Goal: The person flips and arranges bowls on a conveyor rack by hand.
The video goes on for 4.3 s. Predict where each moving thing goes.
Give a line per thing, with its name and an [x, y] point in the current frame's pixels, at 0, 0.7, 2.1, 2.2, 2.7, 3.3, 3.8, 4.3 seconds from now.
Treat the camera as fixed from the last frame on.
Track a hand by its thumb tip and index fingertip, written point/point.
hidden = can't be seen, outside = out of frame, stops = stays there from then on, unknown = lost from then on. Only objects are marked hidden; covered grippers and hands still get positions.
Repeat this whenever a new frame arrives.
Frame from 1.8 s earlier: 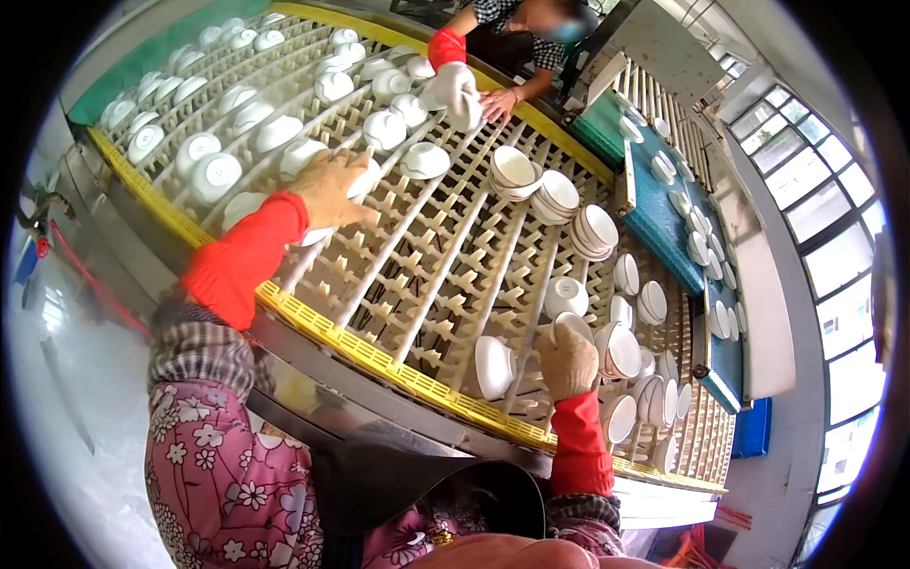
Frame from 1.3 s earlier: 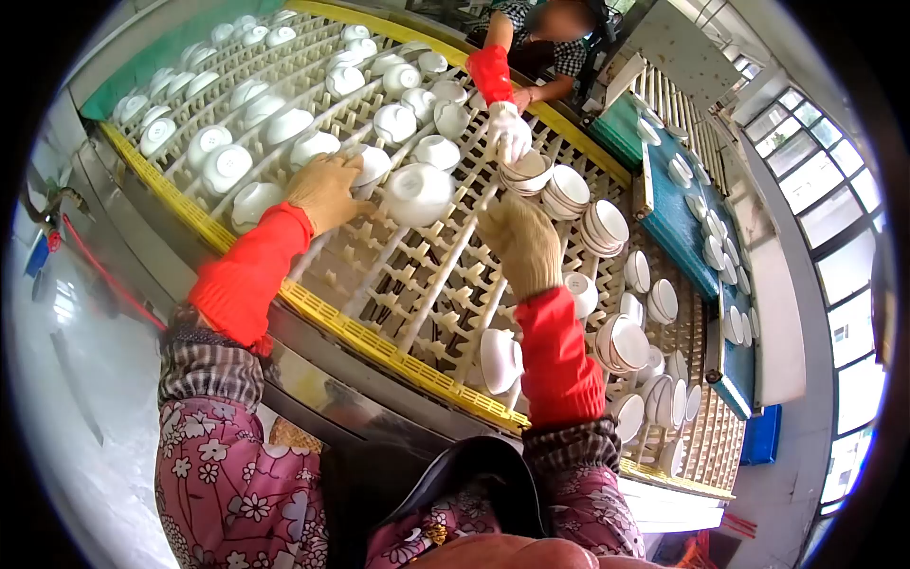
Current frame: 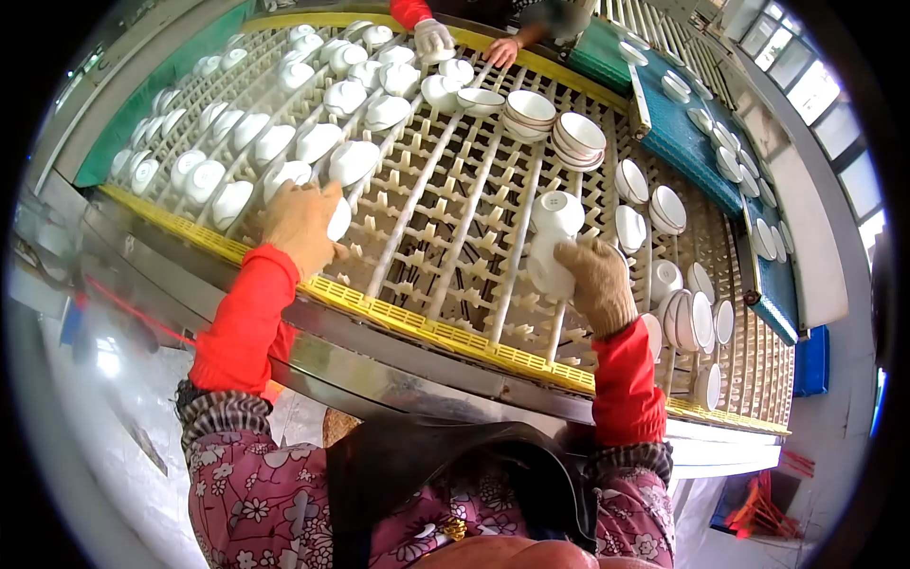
white ceramic bowl: [552, 263] [399, 170] hidden hidden hidden hidden hidden hidden
white ceramic bowl: [331, 218] [329, 206] [456, 232] stops
short stack of white bowls: hidden [614, 274] [622, 285] [622, 284] [625, 284] [628, 292] [629, 293] [648, 306]
left hand: [344, 231]/[332, 196] [327, 221]/[314, 193] [479, 169]/[444, 137] [509, 153]/[473, 134] [485, 145]/[476, 158] [472, 129]/[457, 126] [497, 156]/[456, 130] [590, 302]/[600, 290]
right hand: [551, 254]/[557, 236] [575, 297]/[591, 274] [586, 307]/[598, 290] [585, 307]/[598, 289] [589, 309]/[595, 291] [586, 308]/[596, 299] [582, 307]/[594, 300] [654, 309]/[662, 295]

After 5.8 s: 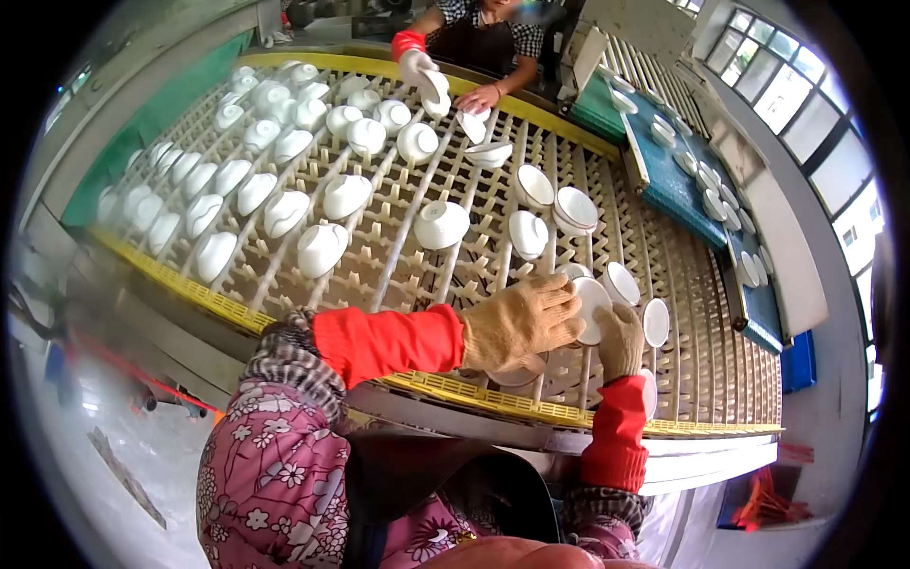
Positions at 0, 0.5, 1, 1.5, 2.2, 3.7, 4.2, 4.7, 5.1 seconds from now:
stack of red-rimmed bowls: [587, 310] [489, 284] [479, 260] [478, 271] hidden hidden hidden hidden hidden
red-rimmed white bowl: [515, 370] [515, 370] [515, 370] [515, 370] [515, 370] [618, 312] [572, 337] stops
white ceramic bowl: [655, 323] [655, 323] [655, 323] [655, 323] [655, 323] [655, 323] [651, 315] [621, 282] [609, 288]
white ceramic bowl: hidden [451, 291] [390, 195] [396, 195] hidden hidden hidden hidden hidden
white ceramic bowl: hidden hidden hidden [411, 270] [354, 298] [412, 302] [408, 294] stops
left hand: [545, 350]/[571, 318] [462, 285]/[467, 252] [447, 262]/[439, 211] [436, 252]/[437, 251] [424, 223]/[416, 195] [422, 259]/[401, 251] [526, 312]/[516, 282] [629, 392]/[632, 369] [632, 401]/[631, 394]
right hand: [598, 309]/[592, 308] [531, 345]/[548, 304] [559, 332]/[567, 301] [581, 328]/[590, 300] [534, 257]/[539, 235] [625, 310]/[623, 300] [634, 331]/[646, 319] [642, 288]/[635, 286] [652, 334]/[646, 326]

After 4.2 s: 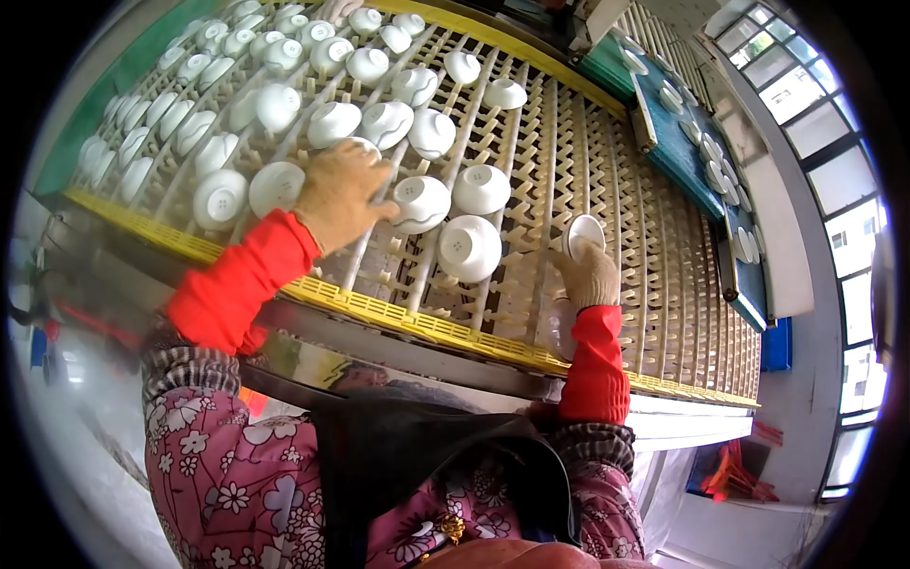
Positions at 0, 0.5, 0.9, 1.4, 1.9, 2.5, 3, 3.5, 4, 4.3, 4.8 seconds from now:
white ceramic bowl: [557, 324] [557, 324] [577, 338] [547, 188] [526, 120] hidden hidden hidden hidden hidden hidden
white ceramic bowl: [583, 236] [542, 191] [531, 199] stops
white ceramic bowl: hidden hidden hidden hidden hidden [720, 374] [720, 374] [720, 374] [720, 374] [720, 374] [705, 352]
left hand: [392, 206]/[380, 171] [527, 318]/[531, 287] [548, 337]/[548, 328] [547, 177]/[556, 137] [493, 270]/[488, 211] [521, 253]/[506, 213] [561, 166]/[539, 136] [545, 200]/[525, 182] [621, 347]/[623, 313] [619, 340]/[617, 311] [660, 369]/[684, 333]
right hand: [558, 252]/[576, 241] [564, 196]/[557, 195] [580, 257]/[576, 249] [603, 258]/[597, 251] [589, 267]/[582, 260] [586, 278]/[581, 272] [589, 286]/[583, 280] [589, 292]/[590, 279] [625, 294]/[627, 273] [703, 341]/[716, 337] [698, 346]/[698, 333]

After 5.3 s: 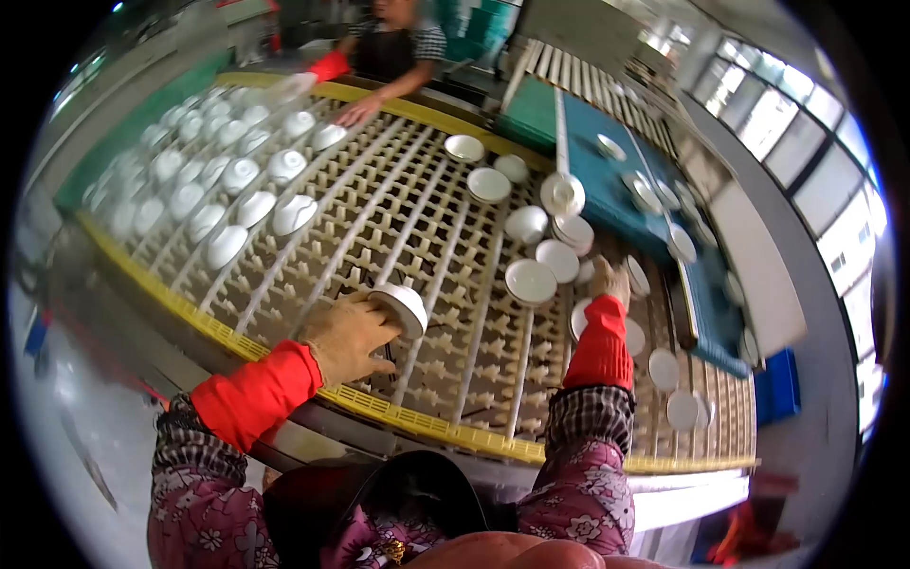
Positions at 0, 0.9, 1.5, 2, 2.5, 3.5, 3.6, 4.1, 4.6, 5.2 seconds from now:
white ceramic bowl: [398, 309] [389, 311] [318, 258] [284, 251] hidden hidden hidden hidden hidden hidden
white ceramic bowl: [586, 320] [482, 284] [497, 284] stops
white ceramic bowl: hidden hidden hidden hidden hidden [535, 368] [514, 364] [419, 337] [358, 345] [362, 337]
white ceramic bowl: hidden hidden hidden hidden hidden [589, 293] [589, 293] [597, 317] [477, 276] [405, 289]
left hand: [389, 367]/[396, 330] [412, 304]/[411, 319] [307, 225]/[327, 238] [315, 246]/[298, 254] [354, 268]/[331, 267] [516, 408]/[533, 365] [506, 405]/[509, 375] [416, 333]/[427, 304] [371, 311]/[339, 300] [371, 304]/[354, 297]
right hand: [600, 257]/[614, 265] [491, 270]/[485, 253] [543, 297]/[564, 273] [555, 300]/[557, 287] [485, 263]/[486, 249] [551, 334]/[547, 314] [551, 312]/[554, 289] [586, 328]/[591, 331] [494, 306]/[495, 280] [581, 422]/[597, 392]

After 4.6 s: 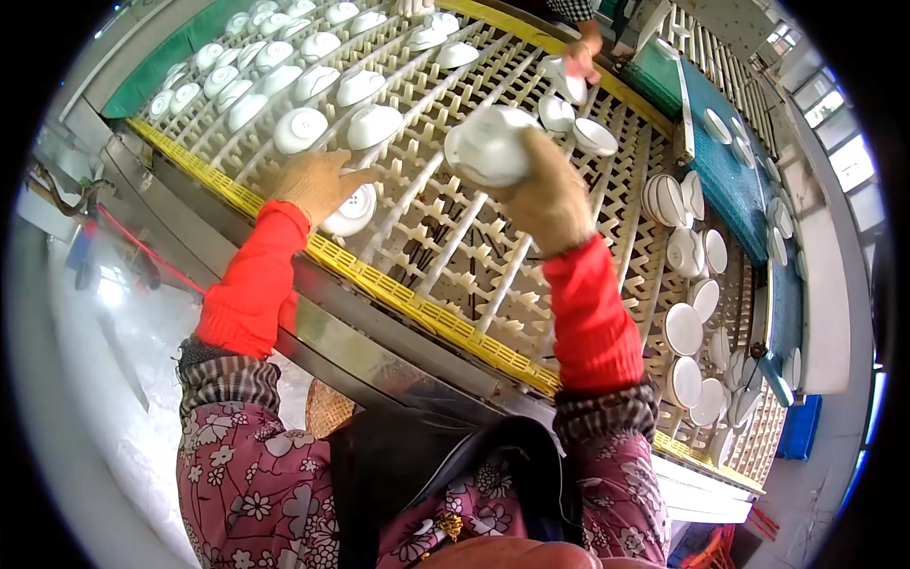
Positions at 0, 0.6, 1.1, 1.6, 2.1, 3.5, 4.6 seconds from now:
white ceramic bowl: [348, 208] [352, 198] [336, 154] [337, 162] [337, 162] hidden hidden
white ceramic bowl: [491, 147] [413, 156] [413, 156] hidden hidden hidden hidden
white ceramic bowl: [605, 360] [604, 362] [527, 235] [445, 223] [437, 220] stops
white ceramic bowl: hidden hidden hidden hidden [674, 204] [635, 212] [652, 217]
red-rimmed white bowl: [682, 329] [682, 329] [682, 329] [680, 326] [677, 324] [677, 327] [696, 298]
left hand: [367, 171]/[340, 160] [365, 161]/[354, 157] [355, 172]/[331, 147] [495, 207]/[485, 157] [666, 240]/[664, 209] [604, 205]/[589, 197] [671, 259]/[649, 227]
right hand: [503, 182]/[507, 149] [586, 360]/[614, 330] [549, 265]/[551, 231] [660, 330]/[687, 308] [658, 341]/[669, 334] [667, 352]/[669, 343] [687, 319]/[695, 312]

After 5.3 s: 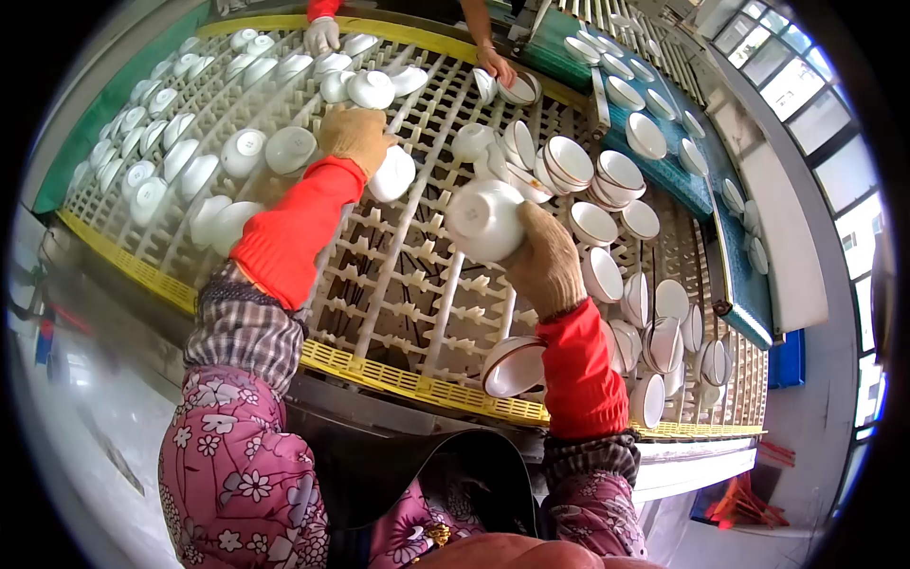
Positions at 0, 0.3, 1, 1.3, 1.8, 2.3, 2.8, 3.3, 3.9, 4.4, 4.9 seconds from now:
red-rimmed white bowl: [485, 219] [439, 235] [439, 235] [290, 241] [286, 249] stops
white ceramic bowl: hidden hidden [536, 260] [501, 244] [362, 258] stops
red-rimmed white bowl: [513, 367] [513, 367] [513, 367] [513, 367] [523, 349] [421, 296] stops
white ceramic bowl: hidden hidden hidden hidden hidden [602, 276] [602, 276] [554, 244] [533, 212] stops
white ceramic bowl: hidden hidden [591, 223] [591, 223] [591, 223] [591, 223] [591, 223] [591, 223] [591, 223] [594, 224] [493, 273]
left hand: [396, 137]/[377, 126] [492, 182]/[498, 136] [431, 177]/[423, 175] [290, 186]/[283, 191] [242, 221]/[227, 192] [267, 197]/[231, 190] [591, 316]/[600, 279] [557, 246]/[571, 214] [518, 252]/[500, 223] [598, 261]/[589, 238] [537, 253]/[515, 230]
right hand: [501, 234]/[514, 212] [516, 199]/[535, 175] [530, 283]/[526, 275] [502, 282]/[506, 250] [513, 376]/[517, 336] [550, 325]/[541, 301] [638, 334]/[664, 304] [651, 363]/[654, 348] [586, 256]/[593, 236] [640, 342]/[652, 320] [672, 335]/[673, 310]

